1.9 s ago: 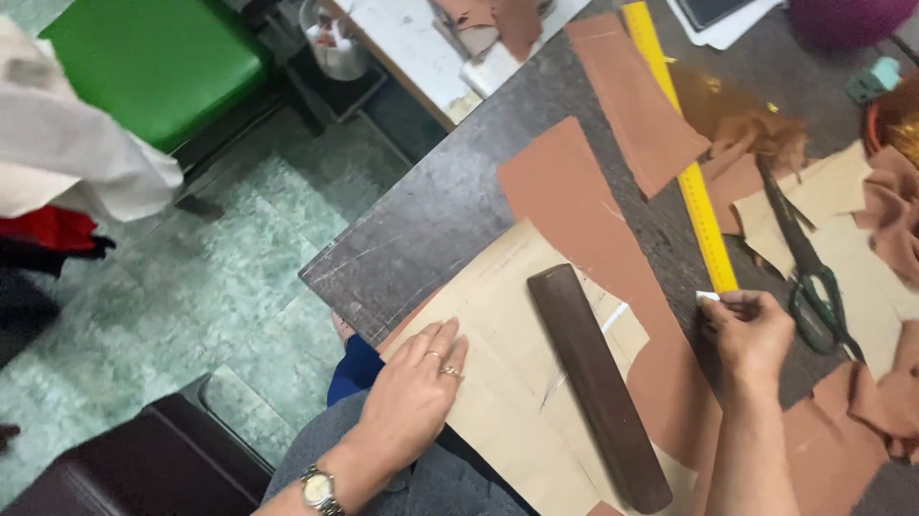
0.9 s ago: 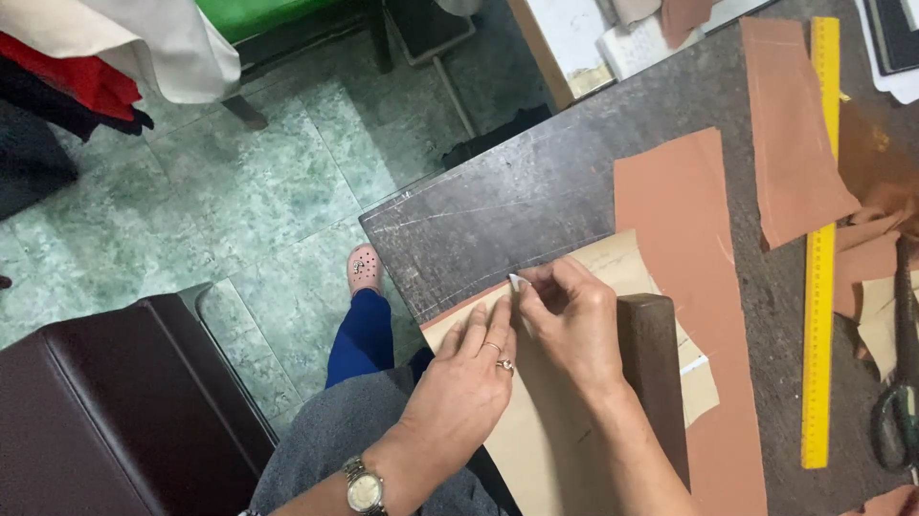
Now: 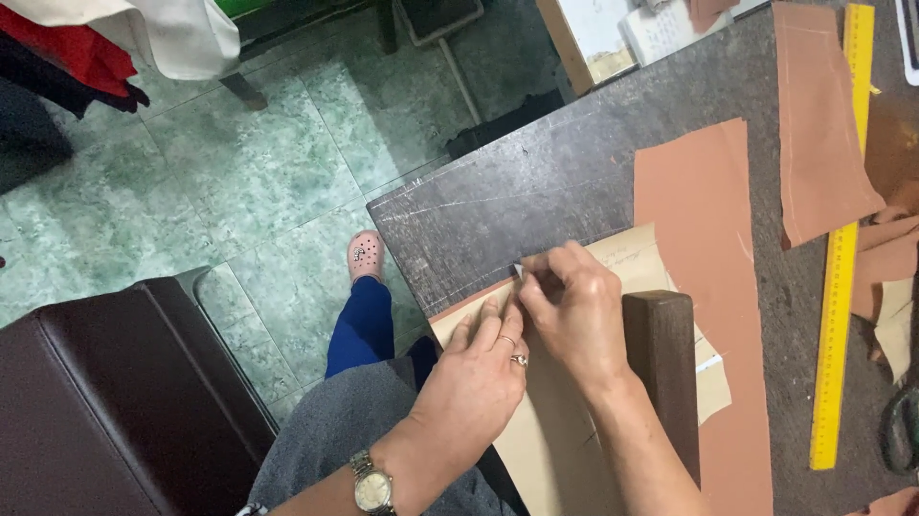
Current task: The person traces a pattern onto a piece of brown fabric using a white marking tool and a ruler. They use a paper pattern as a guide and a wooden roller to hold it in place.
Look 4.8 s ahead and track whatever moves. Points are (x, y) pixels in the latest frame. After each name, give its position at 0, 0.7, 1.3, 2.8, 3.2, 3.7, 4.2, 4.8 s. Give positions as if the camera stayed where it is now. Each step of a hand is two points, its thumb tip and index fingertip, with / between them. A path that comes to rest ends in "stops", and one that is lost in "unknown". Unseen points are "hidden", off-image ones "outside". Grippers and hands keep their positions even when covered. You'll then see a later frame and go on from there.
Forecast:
white tailor's chalk: (520, 271) (511, 282) (505, 267) (530, 262) (626, 229) (543, 280) (533, 276) (679, 286)
left hand: (507, 373)/(511, 342) (509, 374)/(512, 334) (511, 371)/(509, 351) (528, 363)/(527, 331) (511, 366)/(540, 314) (515, 364)/(536, 313) (520, 364)/(531, 320) (501, 360)/(539, 313)
right hand: (530, 275)/(526, 272) (522, 284)/(520, 289) (518, 271)/(514, 268) (544, 262)/(539, 261) (638, 233)/(647, 241) (554, 282)/(550, 273) (546, 277)/(540, 276) (689, 290)/(687, 280)

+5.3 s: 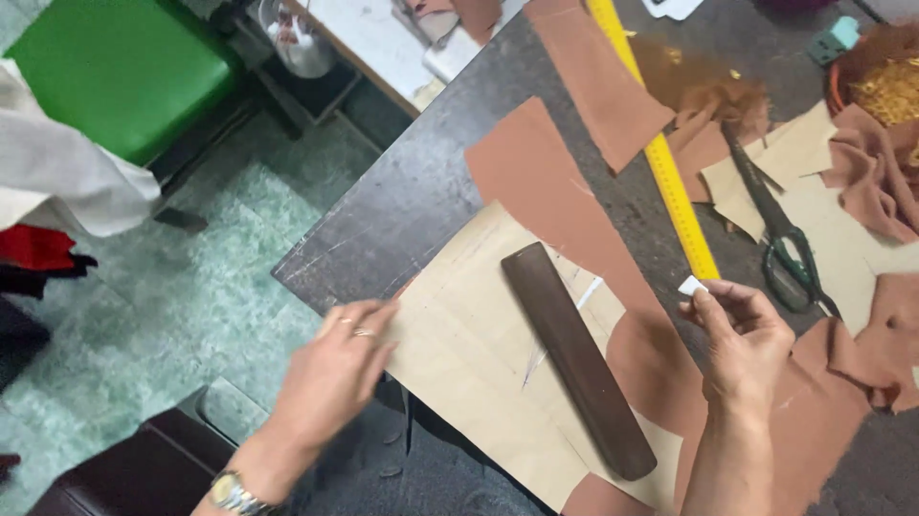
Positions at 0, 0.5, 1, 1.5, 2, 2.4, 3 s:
white tailor's chalk: (692, 287) (694, 323) (700, 342) (662, 352) (578, 376) (591, 338) (597, 330)
left hand: (393, 347)/(395, 307) (303, 342)/(288, 359) (325, 297)/(305, 310) (289, 235)/(273, 245) (247, 191)/(239, 194) (231, 168)/(228, 174) (242, 166)/(238, 174)
right hand: (699, 288)/(706, 285) (689, 330)/(697, 313) (700, 344)/(704, 338) (666, 351)/(670, 346) (585, 378)/(587, 373) (599, 343)/(603, 340) (605, 332)/(608, 331)

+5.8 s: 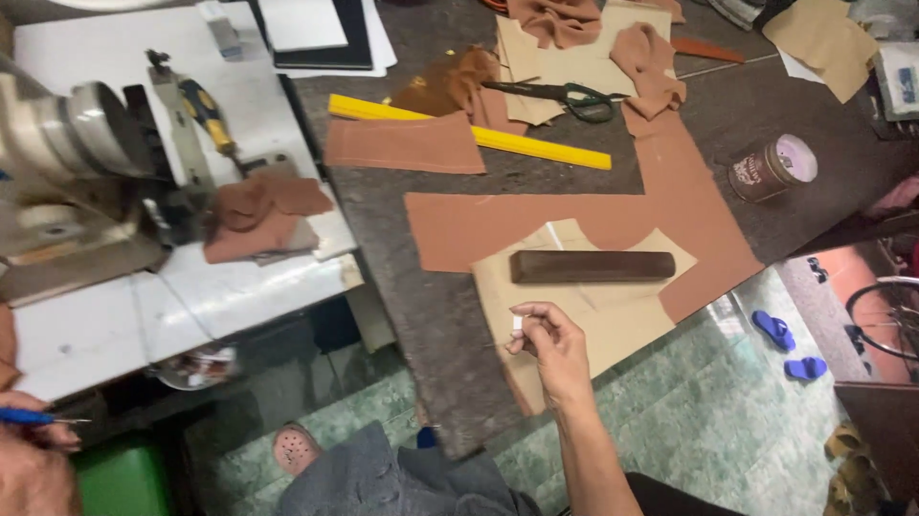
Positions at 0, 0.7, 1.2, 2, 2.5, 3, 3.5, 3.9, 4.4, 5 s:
white tailor's chalk: (517, 324) (660, 334) (673, 272) (623, 233) (621, 234) (620, 234) (622, 233) (621, 233) (620, 233) (600, 238)
blue-handled awl: hidden (466, 329) (530, 318) (576, 301) (575, 305) (574, 306) (575, 306) (579, 308) (603, 317) (600, 308)
right hand: (522, 319)/(512, 312) (661, 335)/(649, 328) (681, 275)/(669, 274) (623, 250)/(614, 239) (622, 250)/(612, 242) (622, 249)/(612, 240) (622, 248)/(612, 239) (621, 248)/(612, 239) (620, 249)/(611, 240) (602, 283)/(595, 244)

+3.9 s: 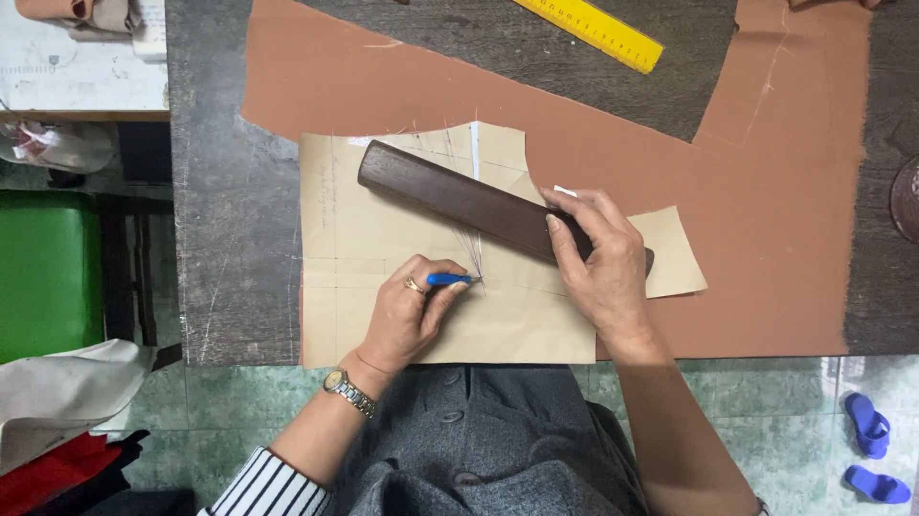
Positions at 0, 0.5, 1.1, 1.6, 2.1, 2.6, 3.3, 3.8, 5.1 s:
white tailor's chalk: (564, 191) (565, 191) (548, 188) (581, 141) hidden hidden (764, 270) (733, 272) hidden
blue-handled awl: (449, 278) (459, 308) (473, 294) (477, 293) (480, 288) (476, 284) (471, 283) (470, 281) (457, 270)
dark wooden weight bar: (503, 211) (503, 211) (502, 216) (537, 174) outside outside stops
beige paper bodice pattern: (459, 251) (459, 251) (459, 251) (459, 251) (459, 251) (459, 251) (459, 251) (465, 251) (429, 234)
left hand: (462, 283)/(463, 275) (475, 298)/(479, 285) (476, 295)/(484, 283) (477, 295)/(486, 283) (483, 290)/(489, 276) (484, 286)/(489, 281) (486, 286)/(488, 285) (488, 284)/(485, 284) (474, 281)/(469, 286)
right hand: (552, 218)/(541, 194) (550, 219)/(542, 194) (515, 260)/(533, 193) (541, 207)/(567, 152) (636, 29)/outside (759, 66)/(743, 107) (758, 269)/(763, 264) (740, 270)/(727, 274) (519, 293)/(521, 273)

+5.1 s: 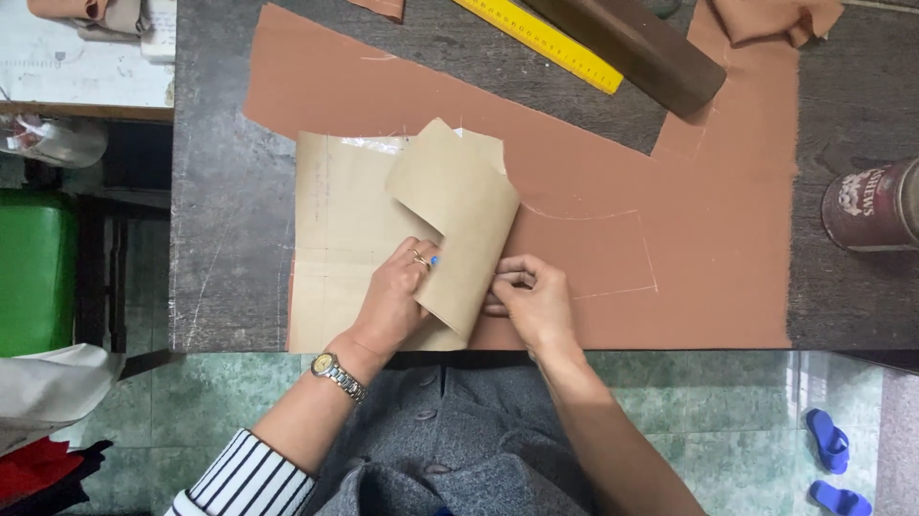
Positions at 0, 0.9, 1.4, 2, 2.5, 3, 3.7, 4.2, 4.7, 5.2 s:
white tailor's chalk: hidden hidden (474, 269) (463, 284) hidden hidden (481, 251) stops
left hand: (449, 271)/(444, 275) (440, 278)/(432, 281) (437, 286)/(431, 284) (423, 290)/(418, 291) (408, 289)/(404, 294) (403, 287)/(399, 297) (366, 274)/(362, 282) (372, 286)/(369, 293) (381, 291)/(377, 298) (389, 288)/(384, 295)
right hand: (491, 286)/(493, 268) (482, 278)/(480, 266) (477, 278)/(481, 274) (461, 294)/(469, 299) (480, 288)/(482, 285) (475, 282)/(474, 277) (491, 249)/(482, 248) (487, 261)/(485, 261) stops

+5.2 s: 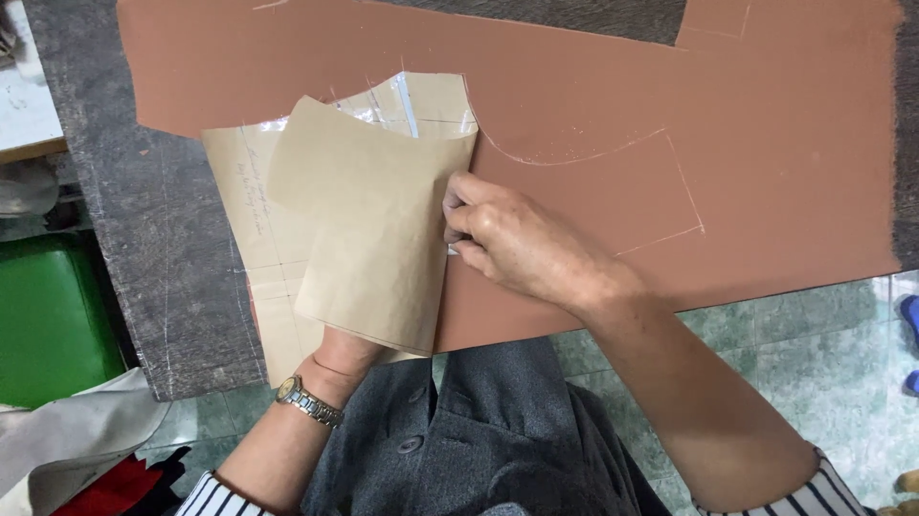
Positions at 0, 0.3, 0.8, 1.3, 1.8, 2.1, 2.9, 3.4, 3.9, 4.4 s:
white tailor's chalk: (451, 251) (449, 251) (449, 254) (490, 243) (530, 233) (541, 231) (546, 241) (542, 245) stops
blue-handled awl: hidden hidden hidden hidden (385, 266) (384, 260) (151, 388) (206, 390) (224, 384) (223, 388)
beige paper bodice pattern: (350, 224) (350, 224) (350, 224) (350, 224) (350, 224) (350, 224) (350, 224) (370, 257) stops
left hand: (386, 279)/(383, 287) (390, 273)/(387, 281) (404, 271)/(398, 282) (406, 280)/(399, 291) (412, 270)/(411, 270) (414, 269)/(408, 270) (187, 371)/(197, 404) (255, 379)/(254, 394) (271, 375)/(272, 388) (270, 376)/(269, 392)
right hand: (466, 255)/(469, 253) (464, 258)/(466, 254) (463, 256)/(465, 257) (461, 252)/(465, 250) (538, 227)/(543, 210) (535, 244)/(542, 227) (550, 248)/(549, 245) (546, 253)/(540, 246) stops

